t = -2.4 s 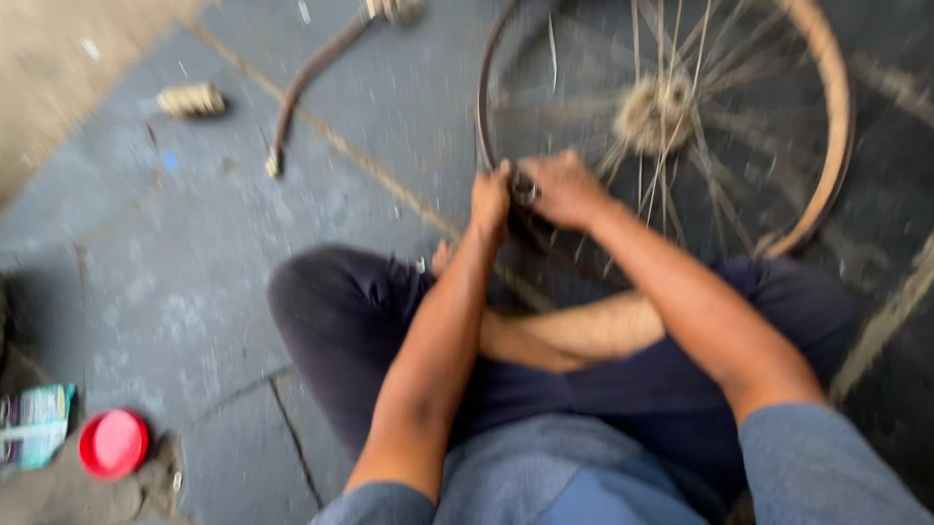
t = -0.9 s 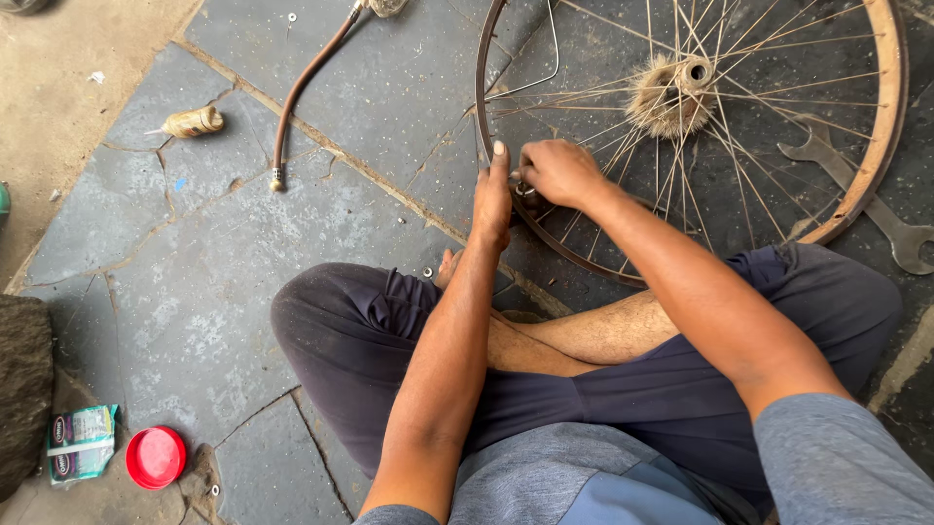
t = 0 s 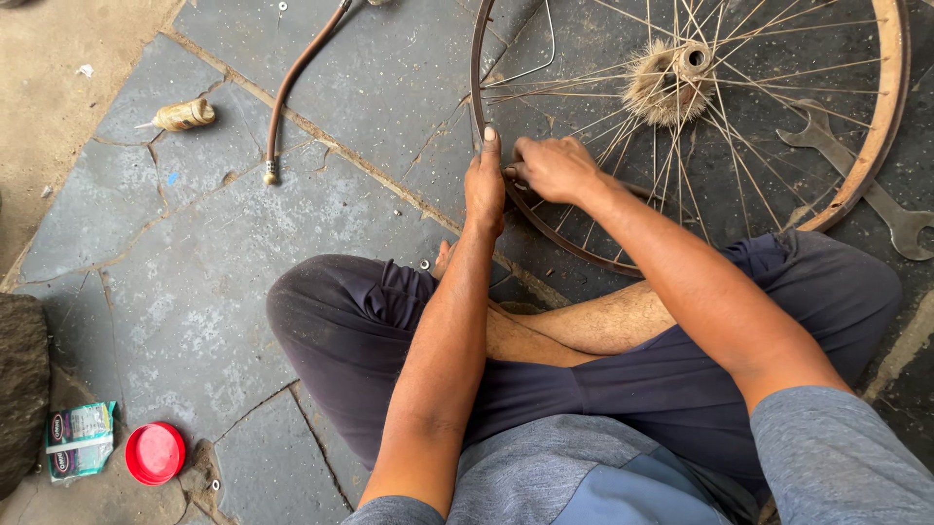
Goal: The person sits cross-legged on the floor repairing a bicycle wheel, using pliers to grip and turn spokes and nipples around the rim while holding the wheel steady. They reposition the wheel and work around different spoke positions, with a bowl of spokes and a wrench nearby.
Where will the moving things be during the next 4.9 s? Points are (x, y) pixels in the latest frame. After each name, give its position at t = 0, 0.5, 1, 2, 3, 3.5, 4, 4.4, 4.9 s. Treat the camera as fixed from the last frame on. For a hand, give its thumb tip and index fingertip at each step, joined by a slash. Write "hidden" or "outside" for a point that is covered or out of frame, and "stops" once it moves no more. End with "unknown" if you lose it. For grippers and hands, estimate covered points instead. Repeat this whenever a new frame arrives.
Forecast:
round metal spoke key: (517, 178) (520, 179) (523, 180) (520, 176) (522, 175) (515, 171) (515, 168) (518, 165) (527, 159)
left hand: (488, 134)/(499, 151) (489, 133)/(501, 151) (490, 130)/(501, 146) (490, 128)/(499, 146) (505, 129)/(497, 136) (498, 126)/(503, 144) (502, 121)/(509, 135) (506, 107)/(512, 124) (502, 107)/(503, 117)
right hand: (514, 171)/(520, 163) (542, 187)/(530, 166) (525, 183)/(516, 169) (532, 173)/(535, 167) (542, 176)/(528, 160) (522, 165)/(531, 165) (518, 157)/(527, 148) (521, 159)/(522, 149) (535, 179)/(526, 146)

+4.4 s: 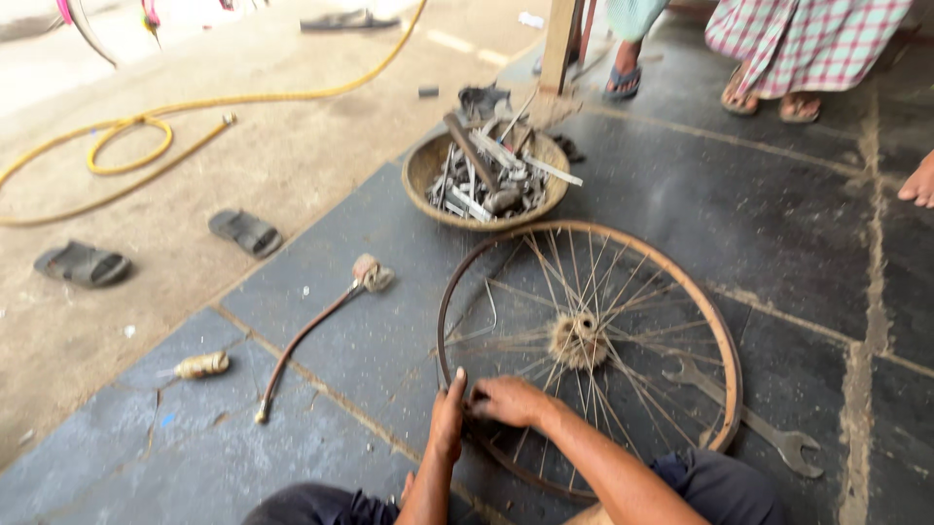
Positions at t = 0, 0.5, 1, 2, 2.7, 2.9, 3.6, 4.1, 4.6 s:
round metal spoke key: (474, 413) (482, 407) (481, 407) hidden (490, 431) (491, 439) (496, 435) (485, 425) (492, 426)
left hand: (461, 365)/(468, 379) (458, 365)/(461, 373) (473, 366)/(473, 367) (478, 409)/(448, 407) (491, 423)/(464, 412) (484, 419)/(457, 420) (507, 446)/(449, 412) (494, 429)/(458, 411) (481, 413)/(466, 423)
right hand: (476, 407)/(477, 399) (489, 425)/(480, 396) (482, 399)/(490, 394) (495, 405)/(498, 413) (508, 427)/(506, 406) (503, 426)/(501, 415) (512, 428)/(506, 413) (500, 420)/(499, 397) (503, 416)/(504, 402)

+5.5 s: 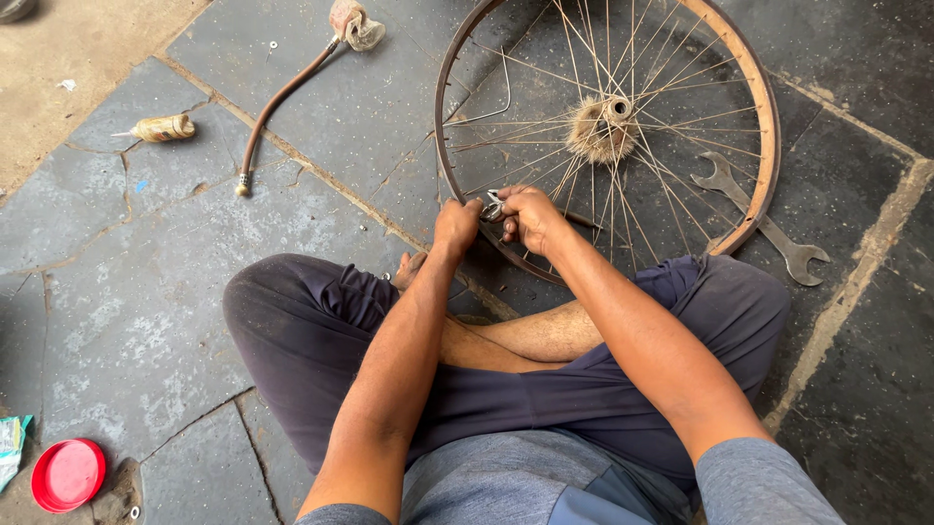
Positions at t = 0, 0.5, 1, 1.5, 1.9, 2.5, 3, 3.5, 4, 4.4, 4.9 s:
rusty spoked bicycle wheel: (607, 124) (606, 122) (590, 132) (595, 133) (597, 135) (599, 138) (601, 139) (600, 138) (598, 138) (596, 136) (600, 128)
round metal spoke key: (490, 209) (493, 217) (496, 241) (500, 235) (494, 239) (492, 240) (503, 248) (497, 252) (490, 247) (487, 236) (484, 221)
left hand: (480, 188)/(462, 203) (475, 184)/(435, 175) (502, 201)/(472, 181) (511, 205)/(475, 183) (512, 199)/(470, 165) (527, 211)/(484, 167) (538, 200)/(515, 196) (527, 210)/(496, 170) (530, 211)/(493, 160) (531, 193)/(516, 144) (530, 195)/(520, 144)
right hand: (496, 200)/(491, 188) (496, 213)/(485, 200) (493, 230)/(486, 228) (492, 226)/(490, 233) (491, 225)/(487, 230) (487, 240)/(481, 237) (488, 227)/(484, 239) (492, 240)/(483, 239) (488, 239)/(483, 241) (486, 228)/(482, 240) (474, 216)/(469, 208)

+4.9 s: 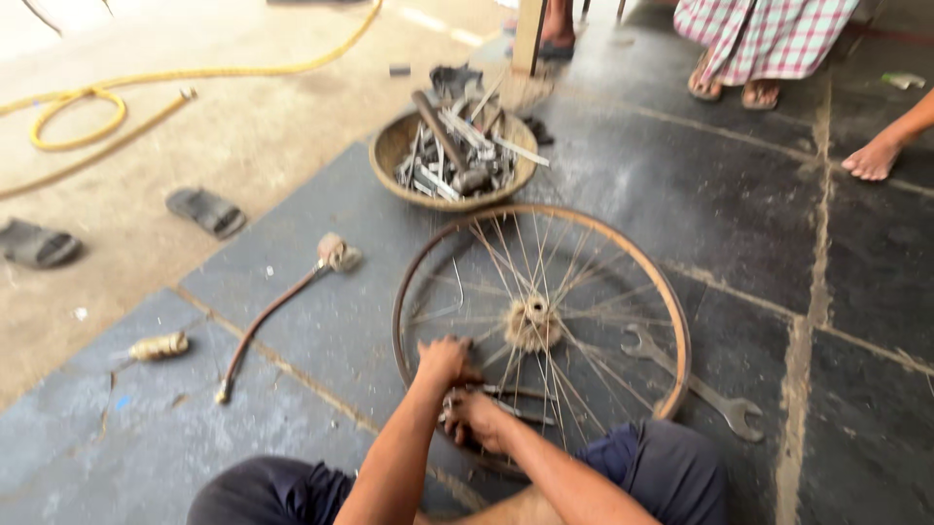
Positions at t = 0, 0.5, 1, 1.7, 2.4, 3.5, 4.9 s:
left hand: (485, 383)/(473, 339) (483, 380)/(470, 363) (444, 380)/(433, 355) (446, 366)/(409, 340) (441, 380)/(437, 392) (441, 376)/(446, 394) (443, 388)/(446, 399)
right hand: (436, 409)/(432, 401) (444, 414)/(438, 408) (459, 410)/(454, 393) (445, 403)/(448, 411) (446, 394)/(445, 387) (443, 403)/(443, 394) (448, 410)/(440, 398)

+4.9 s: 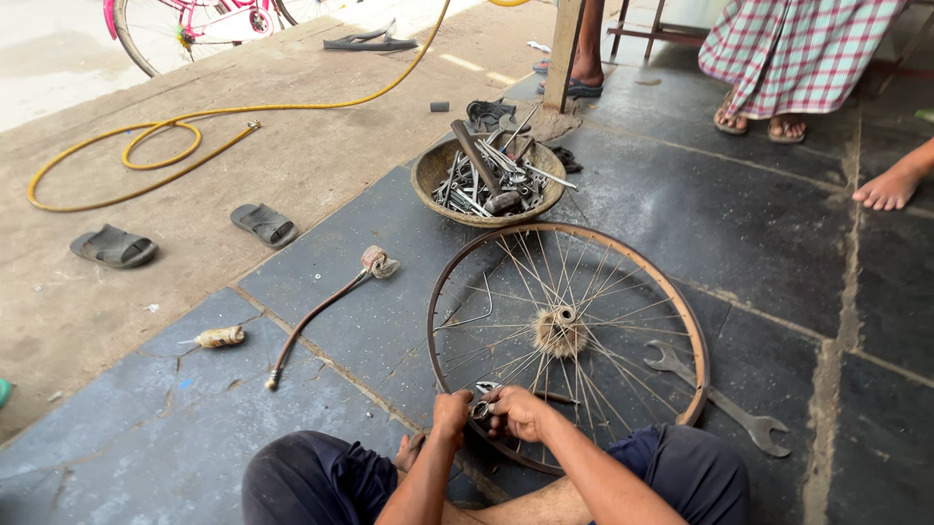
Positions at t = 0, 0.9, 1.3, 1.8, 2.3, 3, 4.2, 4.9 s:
left hand: (474, 383)/(476, 395) (473, 377)/(477, 389) (469, 369)/(474, 387) (468, 362)/(476, 383) (468, 363)/(471, 381) (475, 380)/(478, 389) (472, 368)/(456, 371) (475, 367)/(457, 374)
right hand: (478, 404)/(470, 394) (487, 408)/(484, 394) (484, 415)/(488, 409) (479, 398)/(483, 392) (483, 405)/(490, 402) (499, 410)/(482, 390) (484, 411)/(488, 403) (486, 412)/(491, 400)

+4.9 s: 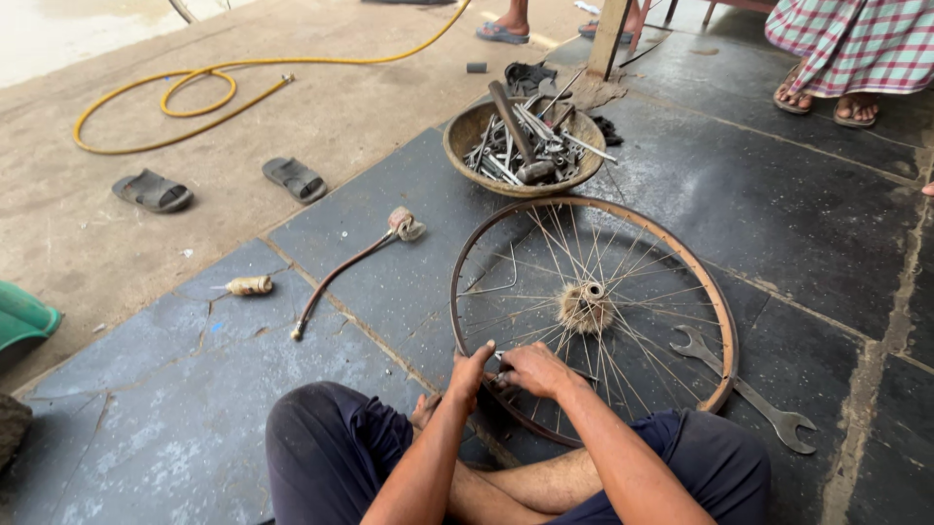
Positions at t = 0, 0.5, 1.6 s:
left hand: (494, 335)/(475, 340) (499, 350)/(498, 354) (500, 339)/(486, 342)

